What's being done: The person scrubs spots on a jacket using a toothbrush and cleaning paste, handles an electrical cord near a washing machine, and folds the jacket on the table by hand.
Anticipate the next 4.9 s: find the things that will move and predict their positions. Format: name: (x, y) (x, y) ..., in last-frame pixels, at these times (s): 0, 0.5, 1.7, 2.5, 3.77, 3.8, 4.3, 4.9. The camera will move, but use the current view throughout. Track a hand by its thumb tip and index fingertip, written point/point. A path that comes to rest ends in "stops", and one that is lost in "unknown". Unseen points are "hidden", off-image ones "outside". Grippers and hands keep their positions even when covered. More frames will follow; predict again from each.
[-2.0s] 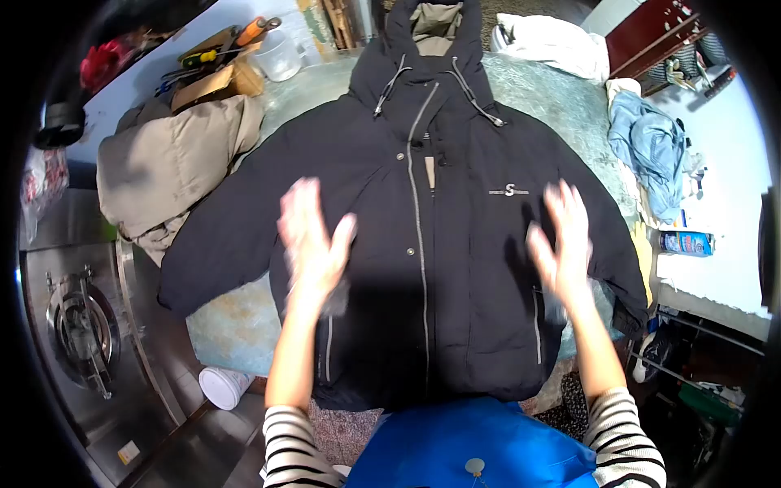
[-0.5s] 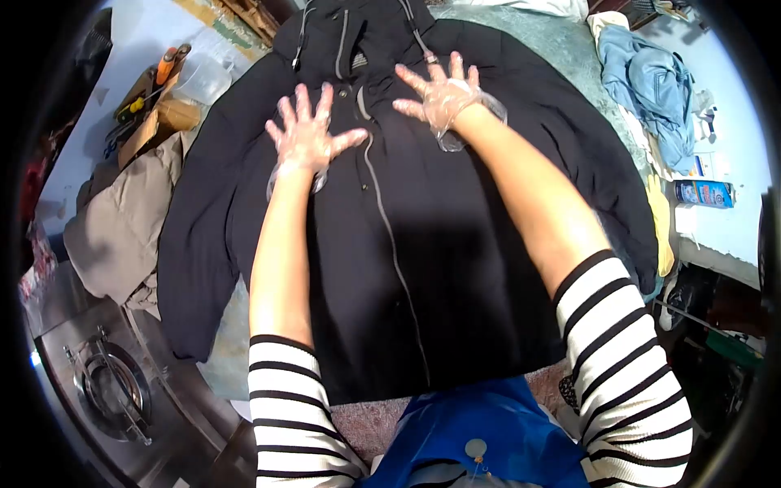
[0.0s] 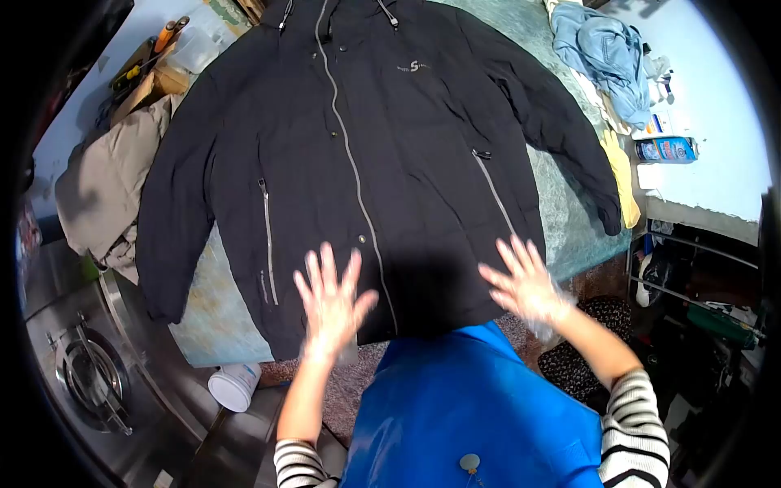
black hooded jacket: (351, 137) (358, 151) (364, 169) (350, 185) (317, 186) (314, 186) (325, 178) (335, 171)
left hand: (372, 296)/(354, 255) (402, 308)/(383, 288) (385, 307)/(390, 306) (368, 350)/(363, 340) (307, 357)/(320, 343) (294, 357)/(310, 339) (259, 362)/(267, 337) (263, 366)/(265, 344)
right hand: (495, 297)/(485, 266) (553, 281)/(536, 292) (559, 286)/(547, 277) (481, 297)/(475, 292) (368, 306)/(364, 293) (367, 308)/(363, 294) (390, 291)/(383, 290) (393, 284)/(386, 283)

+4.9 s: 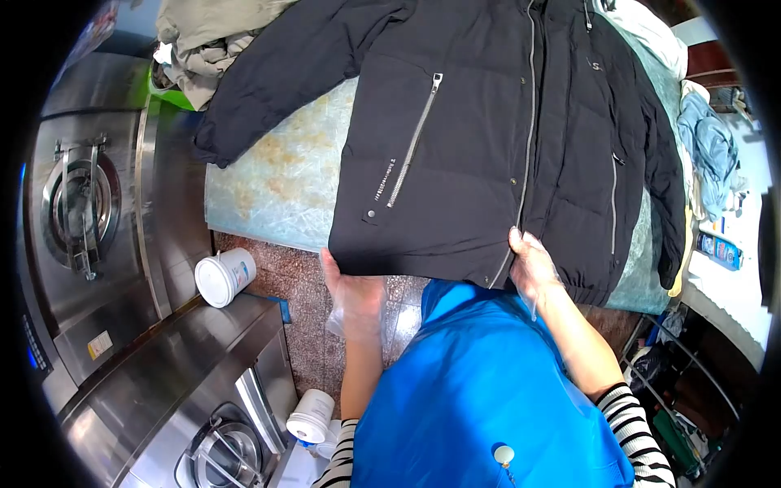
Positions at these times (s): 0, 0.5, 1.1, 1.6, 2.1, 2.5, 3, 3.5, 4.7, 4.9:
small white paste container: (708, 277) (708, 277) (708, 277) (708, 277) (698, 281) (693, 283) (702, 264) (701, 268) (645, 265) (642, 264)
white toothbrush: hidden hidden hidden hidden hidden hidden (692, 272) (694, 281) (651, 294) (653, 292)
left hand: (323, 252)/(341, 226) (328, 254)/(348, 235) (332, 259)/(344, 241) (395, 265)/(397, 256) (387, 252)/(399, 276) (534, 292)/(537, 302) (624, 342)/(618, 347) (677, 292)/(668, 287) (582, 325)/(596, 299) (601, 298)/(607, 261)
right hand: (512, 228)/(501, 226) (496, 278)/(490, 261) (506, 284)/(513, 284) (489, 287)/(493, 295) (625, 298)/(619, 295) (682, 287)/(691, 289) (692, 264)/(700, 273) (695, 271)/(702, 274) (645, 285)/(654, 274) (647, 280)/(647, 272)

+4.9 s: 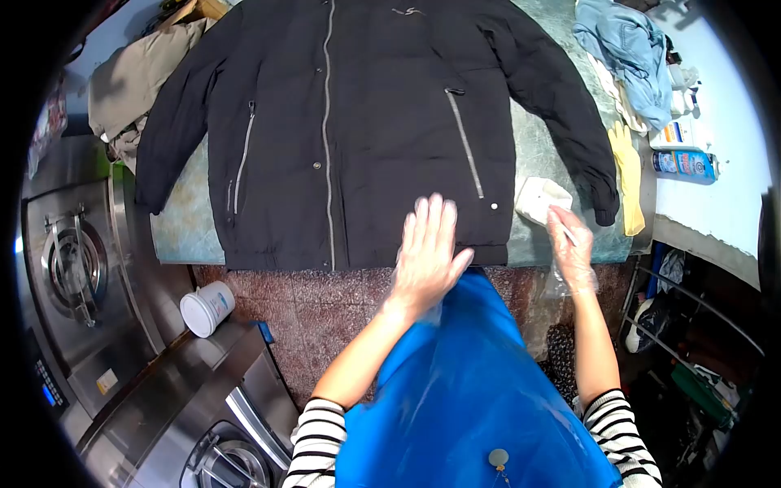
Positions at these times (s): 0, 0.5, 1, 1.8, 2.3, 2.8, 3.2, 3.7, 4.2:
white toothbrush: (567, 232) (571, 224) (579, 244) (456, 227) (436, 228) (427, 224) (426, 209) (446, 224) (430, 221)
left hand: (466, 253)/(449, 206) (471, 293)/(467, 251) (438, 304)/(442, 273) (379, 251)/(377, 227) (378, 253)/(376, 230) (383, 252)/(383, 229) (381, 254)/(381, 231) (378, 256)/(382, 238) (374, 257)/(377, 244)
right hand: (552, 218)/(552, 209) (576, 228)/(573, 221) (571, 233)/(573, 228) (483, 234)/(476, 229) (473, 241)/(472, 234) (452, 250)/(436, 225) (444, 240)/(431, 214) (465, 261)/(450, 234) (455, 254)/(435, 230)

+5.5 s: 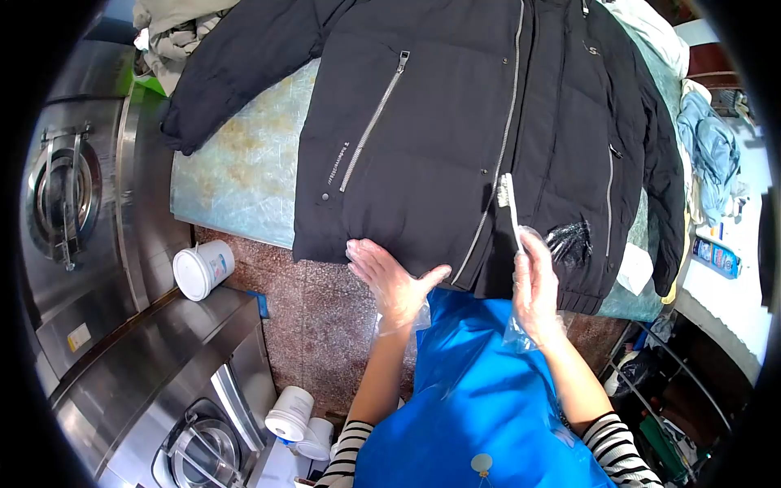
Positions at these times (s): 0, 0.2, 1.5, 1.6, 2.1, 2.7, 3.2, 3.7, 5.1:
white toothbrush: (514, 220) (500, 206) (499, 194) (501, 187) (539, 147) (457, 226) (486, 214) (536, 193) (661, 311)
left hand: (446, 268)/(363, 240) (447, 266)/(362, 238) (414, 238)/(352, 173) (409, 243)/(344, 176) stops
right hand: (521, 257)/(523, 231) (507, 245)/(507, 221) (512, 229)/(514, 207) (516, 222)/(520, 201) (546, 180)/(550, 160) (485, 263)/(467, 235) (502, 247)/(495, 222) (546, 229)/(546, 208) (661, 328)/(656, 324)

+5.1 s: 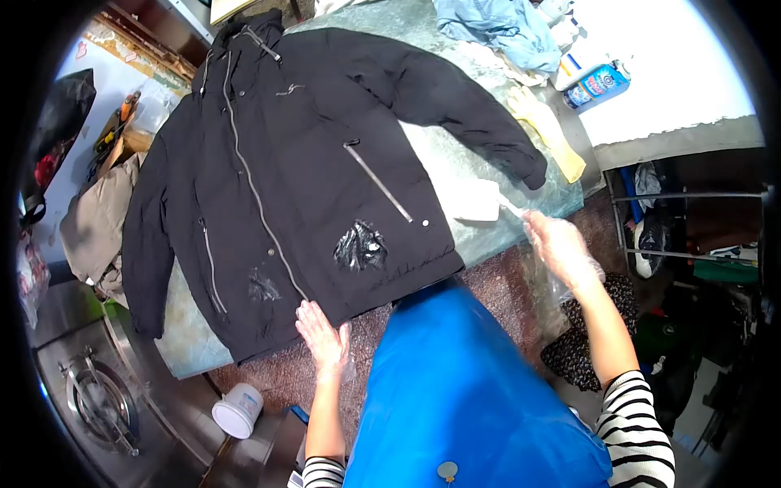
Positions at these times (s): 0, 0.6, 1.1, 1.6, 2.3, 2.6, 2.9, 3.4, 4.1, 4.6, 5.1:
black hooded jacket: (259, 171) (259, 171) (266, 189) (269, 187) (265, 181) (267, 182) (268, 181) (258, 175) stops
white toothbrush: (517, 211) (513, 219) (510, 224) (505, 227) (508, 217) (517, 217) (514, 222) (491, 222) (488, 218) (496, 204) (437, 193)
left hand: (345, 325)/(310, 302) (350, 325)/(327, 306) (328, 320)/(312, 311) (319, 311)/(324, 307) (321, 311)/(322, 306) (318, 310)/(323, 306) (310, 319)/(317, 314) (342, 295)/(300, 272) (355, 290)/(309, 261) stops
right hand: (530, 226)/(529, 224) (527, 234)/(523, 222) (523, 236)/(514, 229) (518, 239)/(509, 231) (520, 235)/(522, 223) (532, 234)/(531, 223) (531, 235)/(519, 233) (502, 243)/(490, 240) (502, 234)/(497, 226) (509, 216)/(504, 200) (465, 212)/(460, 200)

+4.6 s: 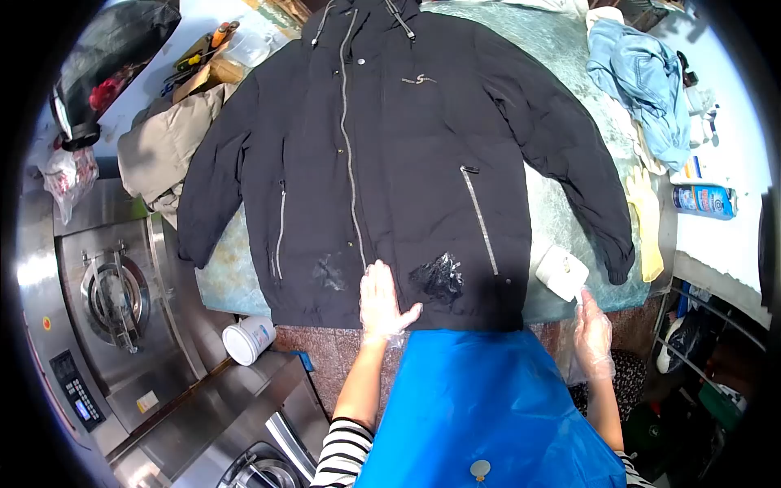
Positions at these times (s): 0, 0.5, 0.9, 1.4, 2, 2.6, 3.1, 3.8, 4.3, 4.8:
black hooded jacket: (356, 159) (356, 159) (356, 159) (356, 159) (356, 159) (356, 159) (372, 154) (358, 168) (371, 162) (364, 168)
white toothbrush: (577, 290) (537, 271) (422, 213) (427, 205) (425, 196) (550, 277) (548, 308) (514, 329) (385, 282) (396, 295)
left hand: (416, 306)/(382, 265) (416, 307)/(384, 267) (415, 307)/(385, 267) (415, 305)/(388, 268) (416, 306)/(388, 267) (338, 307)/(320, 282) (258, 300)/(269, 299) (245, 308)/(264, 302) (249, 280)/(270, 280) (240, 277)/(254, 281)
right hand: (582, 308)/(586, 290) (553, 302)/(554, 288) (449, 236)/(436, 218) (454, 235)/(434, 212) (449, 221)/(441, 202) (512, 298)/(525, 304) (512, 313)/(524, 315) (474, 328)/(484, 332) (364, 305)/(374, 308) (370, 319)/(383, 327)

